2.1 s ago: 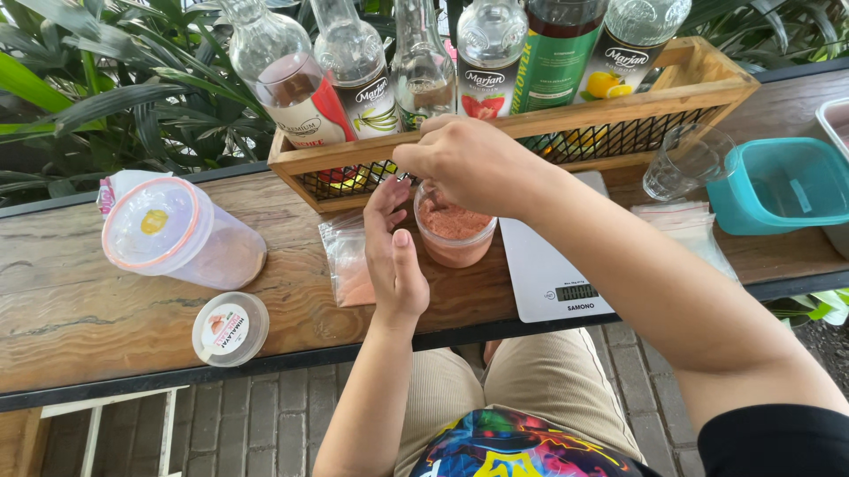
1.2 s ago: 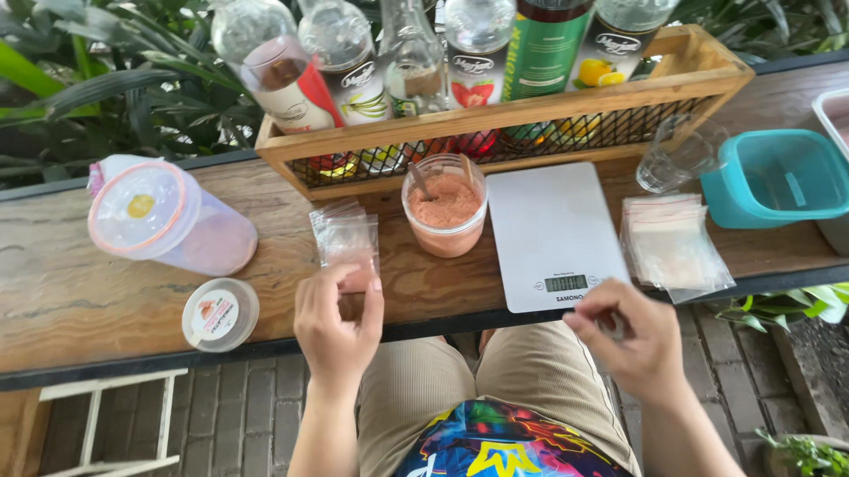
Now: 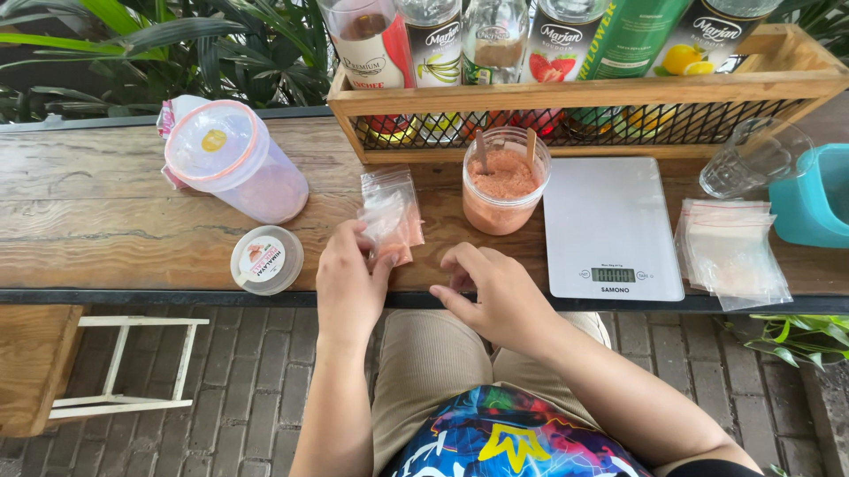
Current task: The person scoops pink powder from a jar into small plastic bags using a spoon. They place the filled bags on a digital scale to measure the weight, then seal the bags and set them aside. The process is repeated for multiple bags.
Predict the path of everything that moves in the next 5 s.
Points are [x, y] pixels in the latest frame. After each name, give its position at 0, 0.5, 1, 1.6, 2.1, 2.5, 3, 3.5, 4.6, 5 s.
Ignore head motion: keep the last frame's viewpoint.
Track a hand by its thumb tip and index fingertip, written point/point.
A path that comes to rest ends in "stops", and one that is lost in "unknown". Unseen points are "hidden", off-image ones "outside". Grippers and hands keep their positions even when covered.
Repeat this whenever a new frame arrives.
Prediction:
small zip bag of pink powder: [386, 228] [457, 246] [629, 214] [614, 211] [614, 211] [614, 211] [614, 211] [605, 215] [645, 238] [649, 239]
left hand: [395, 254]/[364, 229] [451, 270]/[407, 232] [601, 214]/[615, 208] [548, 286]/[546, 280] [516, 278]/[484, 302] [515, 276]/[485, 301] [515, 277]/[486, 299] [515, 281]/[486, 300] [663, 257]/[647, 200] [647, 216]/[658, 213]
right hand: [440, 292]/[444, 268] [454, 279]/[456, 266] [646, 234]/[655, 220] [685, 300]/[688, 303] [687, 298]/[687, 314] [681, 293]/[681, 309] [663, 225]/[669, 226] [612, 185]/[604, 167] [668, 201]/[667, 201] [705, 240]/[681, 235]

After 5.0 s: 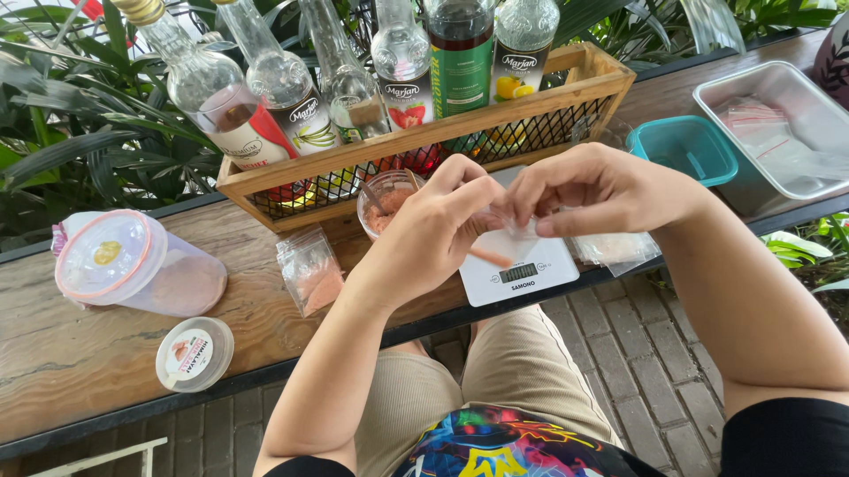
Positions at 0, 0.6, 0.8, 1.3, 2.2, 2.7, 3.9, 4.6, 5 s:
small zip bag of pink powder: [501, 238] [519, 242] [528, 239] [538, 202] [440, 161] [411, 169] [388, 165] [374, 159] [372, 159]
left hand: [497, 220]/[503, 216] [508, 240]/[486, 238] [536, 258]/[506, 245] [530, 197]/[509, 202] [404, 165]/[407, 124] [381, 184]/[376, 159] [364, 204]/[358, 191] [362, 190]/[346, 185] [365, 195]/[349, 191]
right hand: [537, 229]/[521, 230] [522, 212]/[531, 220] [528, 203]/[558, 217] [536, 238]/[542, 158] [461, 173]/[468, 158] [440, 163]/[441, 148] [414, 170]/[406, 139] [403, 192]/[403, 161] [402, 193]/[401, 165]

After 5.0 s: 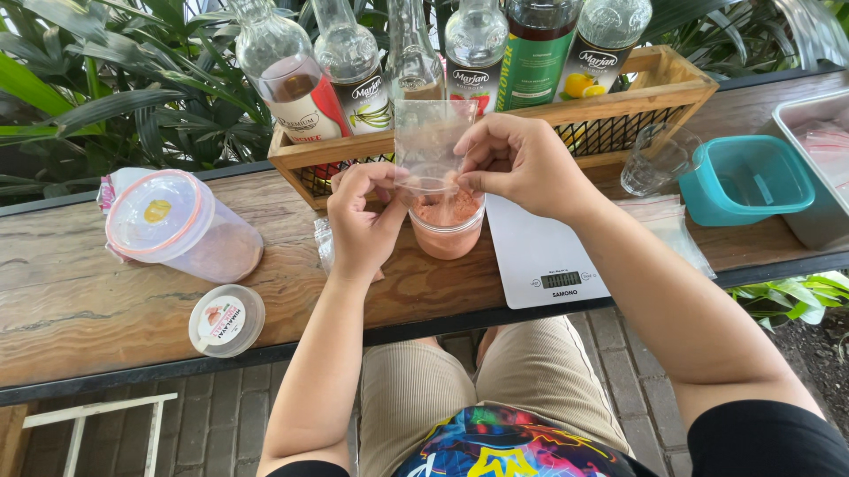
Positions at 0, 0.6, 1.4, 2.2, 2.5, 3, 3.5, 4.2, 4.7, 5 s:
small zip bag of pink powder: [434, 146] [432, 151] [442, 153] [697, 185] [684, 232] [663, 241] stops
small zip bag of pink powder: [326, 245] [326, 245] [326, 245] [326, 245] [326, 245] [326, 245] [326, 245] [350, 253] [353, 258] [395, 271]
left hand: [420, 183]/[405, 176] [420, 182]/[403, 176] [418, 177]/[407, 173] [654, 180]/[659, 152] [669, 218]/[677, 185] [634, 220]/[641, 204] [684, 258]/[681, 230] [351, 265]/[306, 252] [337, 277]/[311, 251] [371, 292]/[371, 264]
right hand: [458, 184]/[460, 155] [461, 190]/[462, 161] [461, 190]/[468, 162] [706, 208]/[718, 214] [711, 244]/[735, 225] [692, 239]/[686, 235] [716, 251]/[702, 237] [465, 390]/[455, 389] [422, 370]/[409, 348] [419, 318]/[412, 288]

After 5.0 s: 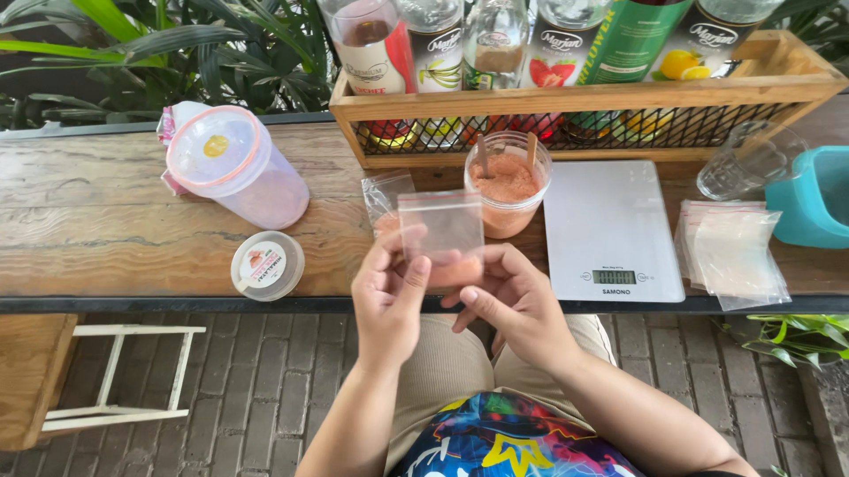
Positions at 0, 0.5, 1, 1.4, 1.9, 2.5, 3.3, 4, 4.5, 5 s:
small zip bag of pink powder: [442, 240] [612, 215] [616, 208] [617, 211] [617, 211] [617, 211] [610, 214] [629, 214] [652, 233] [659, 236]
left hand: [419, 257]/[421, 228] [591, 229]/[584, 203] [593, 222]/[597, 176] [524, 275]/[512, 282] [491, 271]/[479, 281] [491, 273]/[478, 281] [492, 269]/[481, 274] [532, 282]/[528, 279] [664, 185]/[645, 198] [658, 203]/[663, 215]
right hand: [464, 291]/[459, 260] [616, 239]/[630, 232] [635, 220]/[646, 221] [743, 267]/[727, 297] [723, 289]/[717, 311] [718, 269]/[716, 297] [614, 192]/[611, 168] [649, 181]/[657, 184] [693, 187]/[689, 202] [687, 183]/[687, 202]

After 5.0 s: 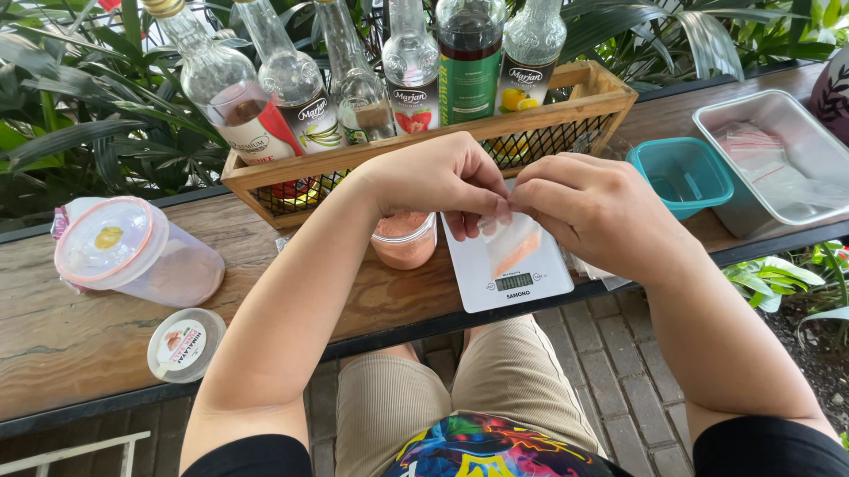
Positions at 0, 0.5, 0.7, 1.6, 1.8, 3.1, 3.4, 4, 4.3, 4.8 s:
small zip bag of pink powder: [512, 240] [493, 199] [506, 216] [481, 155] [446, 158] [409, 164] [406, 166] [399, 167] stops
left hand: [503, 213]/[512, 222] [486, 178]/[476, 195] [497, 195]/[480, 208] [448, 163]/[437, 169] [402, 166]/[412, 146] [378, 185]/[381, 173] [369, 192]/[379, 173] [368, 195]/[373, 177] stops
right hand: [517, 194]/[523, 208] [539, 187]/[524, 200] [517, 191]/[515, 194] [492, 172]/[495, 160] [460, 167]/[468, 153] [437, 156]/[438, 143] [434, 156]/[433, 144] [430, 163]/[424, 146] [424, 160]/[425, 148] [424, 153]/[423, 158]

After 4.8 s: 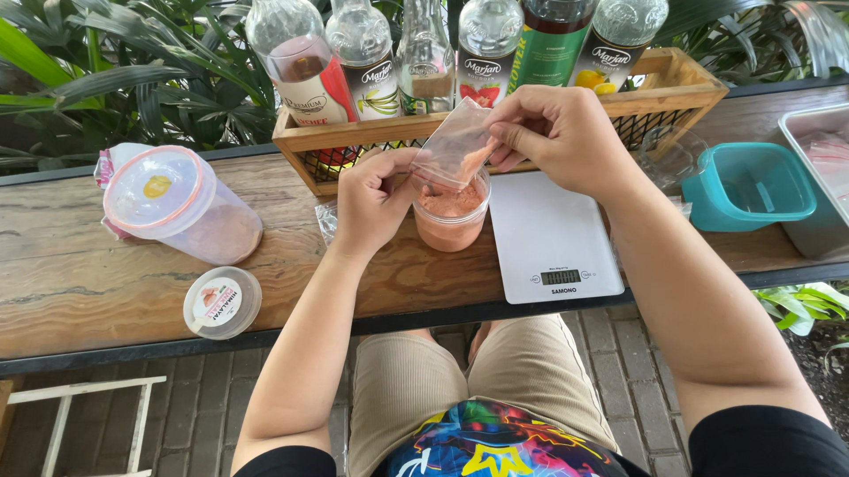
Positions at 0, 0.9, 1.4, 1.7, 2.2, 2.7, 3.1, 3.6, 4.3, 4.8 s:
small zip bag of pink powder: [458, 146] [455, 139] [461, 142] [455, 139] [442, 129] [448, 133] [464, 144] [588, 179] [662, 248] [669, 241]
left hand: [425, 174]/[428, 155] [425, 175]/[429, 155] [423, 173]/[428, 157] [426, 171]/[427, 162] [420, 166]/[417, 154] [424, 167]/[420, 156] [427, 152]/[426, 134] [588, 132]/[599, 113] [646, 216]/[659, 209] [667, 212]/[667, 211]
right hand: [491, 131]/[489, 136] [491, 135]/[487, 126] [480, 164]/[480, 121] [472, 146]/[472, 125] [466, 173]/[474, 142] [459, 170]/[473, 152] [504, 147]/[511, 118] [610, 181]/[625, 158] [680, 245]/[688, 238] [671, 252]/[667, 245]

